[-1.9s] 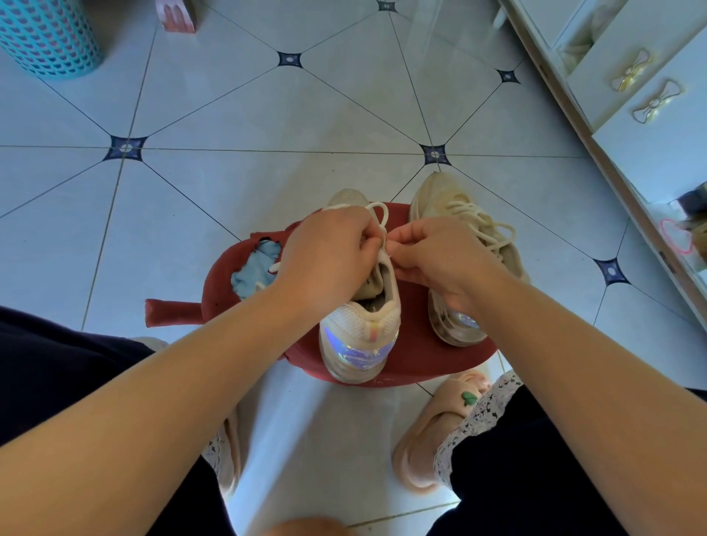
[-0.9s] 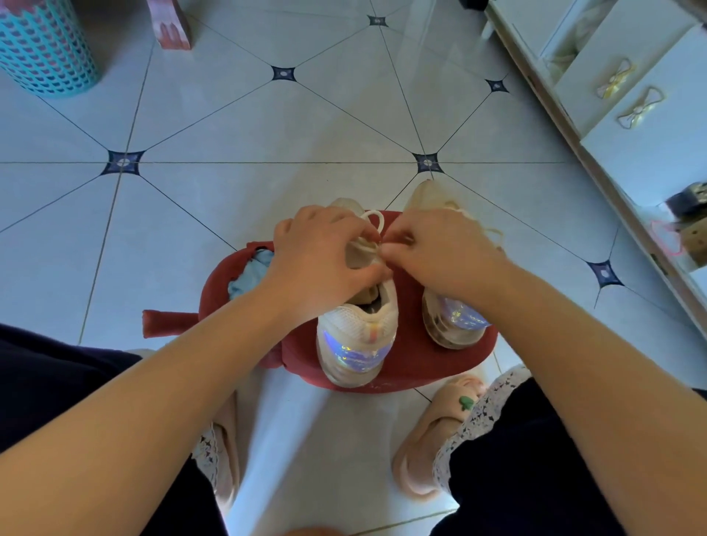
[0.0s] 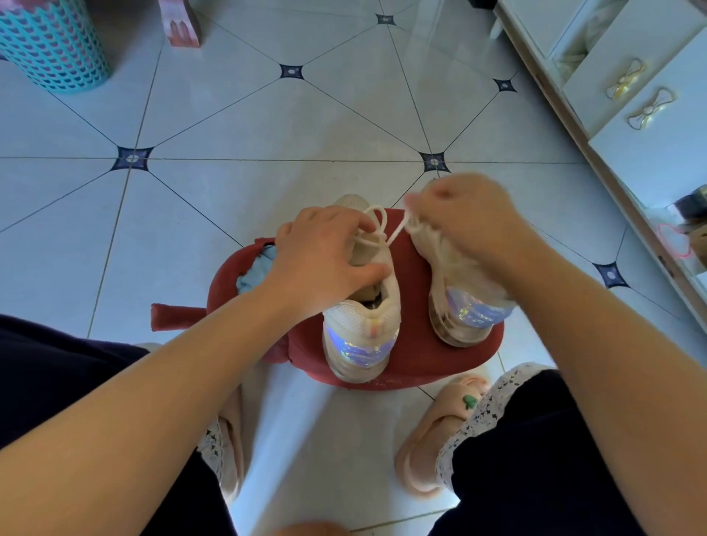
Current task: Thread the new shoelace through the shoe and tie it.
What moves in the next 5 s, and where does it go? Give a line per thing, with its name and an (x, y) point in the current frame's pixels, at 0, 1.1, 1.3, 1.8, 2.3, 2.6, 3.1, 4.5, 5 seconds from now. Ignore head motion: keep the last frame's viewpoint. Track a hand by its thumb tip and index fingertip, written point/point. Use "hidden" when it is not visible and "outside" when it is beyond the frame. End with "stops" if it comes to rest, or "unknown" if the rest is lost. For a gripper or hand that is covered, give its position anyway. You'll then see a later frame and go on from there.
white sneaker with iridescent heel: (362, 301) (359, 288) (360, 287) (363, 286) (359, 290) (350, 289) (346, 293) (343, 290) (353, 288)
white shoelace: (387, 234) (351, 241) (357, 237) (357, 232) (356, 245) (348, 242) (343, 243) (346, 240) (351, 236)
left hand: (390, 264)/(375, 226) (301, 225)/(303, 242) (326, 220)/(323, 243) (332, 223)/(332, 216) (332, 229)/(334, 226) (316, 226)/(318, 225) (317, 222)/(318, 222) (333, 232)/(334, 230) (333, 234)/(329, 234)
right hand: (400, 196)/(418, 223) (372, 253)/(399, 263) (381, 220)/(405, 251) (374, 218)/(380, 202) (388, 210)/(375, 215) (403, 214)/(394, 219) (370, 205)/(373, 214) (361, 230)/(356, 226) (371, 214)/(363, 216)

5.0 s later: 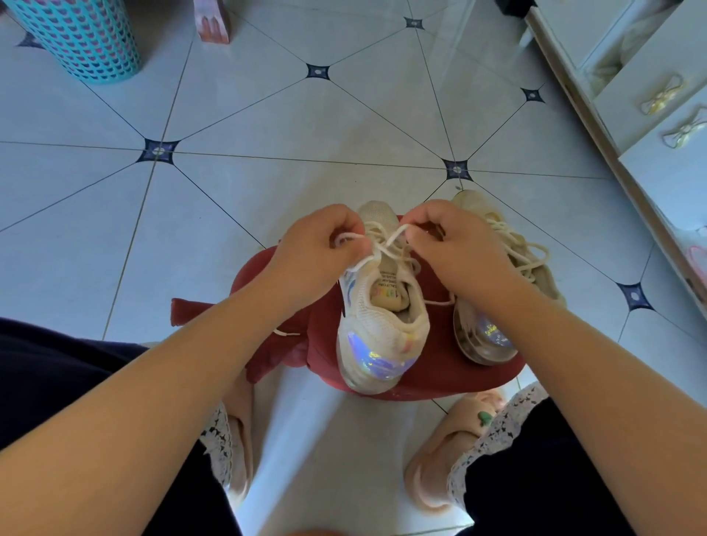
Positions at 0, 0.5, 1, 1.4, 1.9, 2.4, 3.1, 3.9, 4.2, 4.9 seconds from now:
left hand: (364, 243)/(363, 243) (363, 237)/(351, 244) (346, 228)/(344, 239) (355, 228)/(361, 237) (337, 192)/(322, 237) (361, 232)/(320, 186) (366, 246)/(366, 254) (366, 242)/(364, 243) (332, 227)/(336, 235) (365, 244)/(363, 251)
right hand: (405, 225)/(396, 225) (414, 230)/(420, 238) (395, 231)/(417, 231) (406, 240)/(409, 232) (400, 225)/(419, 232) (405, 255)/(431, 229) (405, 254)/(410, 254) (411, 248)/(413, 240) (453, 247)/(466, 260) (415, 249)/(419, 249)

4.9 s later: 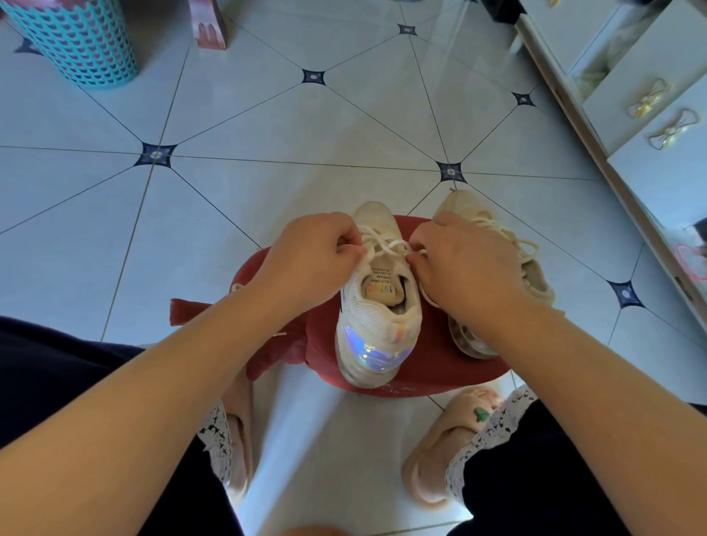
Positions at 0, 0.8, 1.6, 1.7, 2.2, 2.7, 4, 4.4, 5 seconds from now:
white sneaker with iridescent heel: (379, 296) (373, 293) (373, 294) (372, 294) (376, 300) (376, 300) (383, 318) (382, 327) (381, 311)
white shoelace: (381, 244) (375, 246) (373, 247) (373, 247) (374, 249) (413, 179) (400, 274) (397, 272) (410, 269)
left hand: (361, 241)/(360, 248) (337, 237)/(335, 244) (349, 238)/(347, 245) (339, 236)/(336, 247) (329, 219)/(323, 233) (417, 126)/(455, 88) (396, 274)/(403, 211) (409, 287)/(405, 213) (400, 277)/(412, 265)
right hand: (409, 245)/(413, 246) (439, 244)/(448, 253) (418, 240)/(413, 246) (432, 242)/(422, 245) (436, 246)/(441, 243) (409, 181)/(390, 140) (418, 289)/(401, 263) (403, 280)/(394, 295) (418, 298)/(407, 269)

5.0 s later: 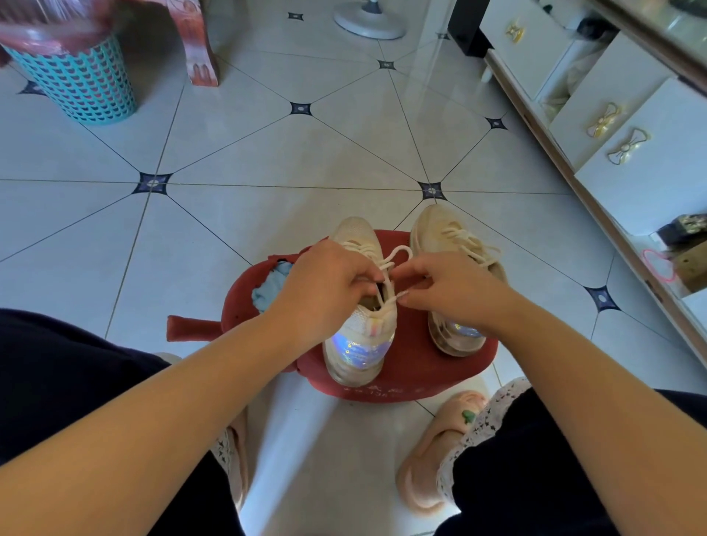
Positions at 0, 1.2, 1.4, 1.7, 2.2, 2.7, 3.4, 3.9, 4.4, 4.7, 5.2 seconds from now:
white sneaker with iridescent heel: (360, 309) (362, 310) (361, 310) (361, 310) (360, 310) (361, 312) (376, 298) (388, 293) (380, 310) (382, 297) (389, 266)
white sneaker with iridescent heel: (457, 276) (457, 276) (457, 276) (457, 276) (457, 276) (457, 276) (455, 283) (440, 280) (430, 283) (431, 274) (437, 242)
white shoelace: (384, 271) (359, 271) (358, 279) (374, 284) (357, 279) (369, 277) (390, 262) (390, 262) (390, 262) (391, 264) (400, 249)
left hand: (377, 280)/(387, 269) (350, 279)/(379, 247) (339, 274)/(375, 264) (362, 282)/(373, 280) (351, 264)/(364, 253) (373, 291)/(367, 255) (361, 276)/(368, 278) (383, 256)/(368, 235) (387, 255)/(388, 236) (369, 253)/(378, 251) (401, 213)/(397, 225)
right hand: (394, 299)/(384, 274) (360, 276)/(354, 280) (358, 291)/(359, 300) (398, 296)/(382, 284) (364, 287)/(362, 292) (387, 276)/(370, 267) (487, 266)/(462, 247) (455, 261)/(452, 263) (389, 274)/(414, 265) (418, 271)/(421, 282) (411, 268)/(400, 265)

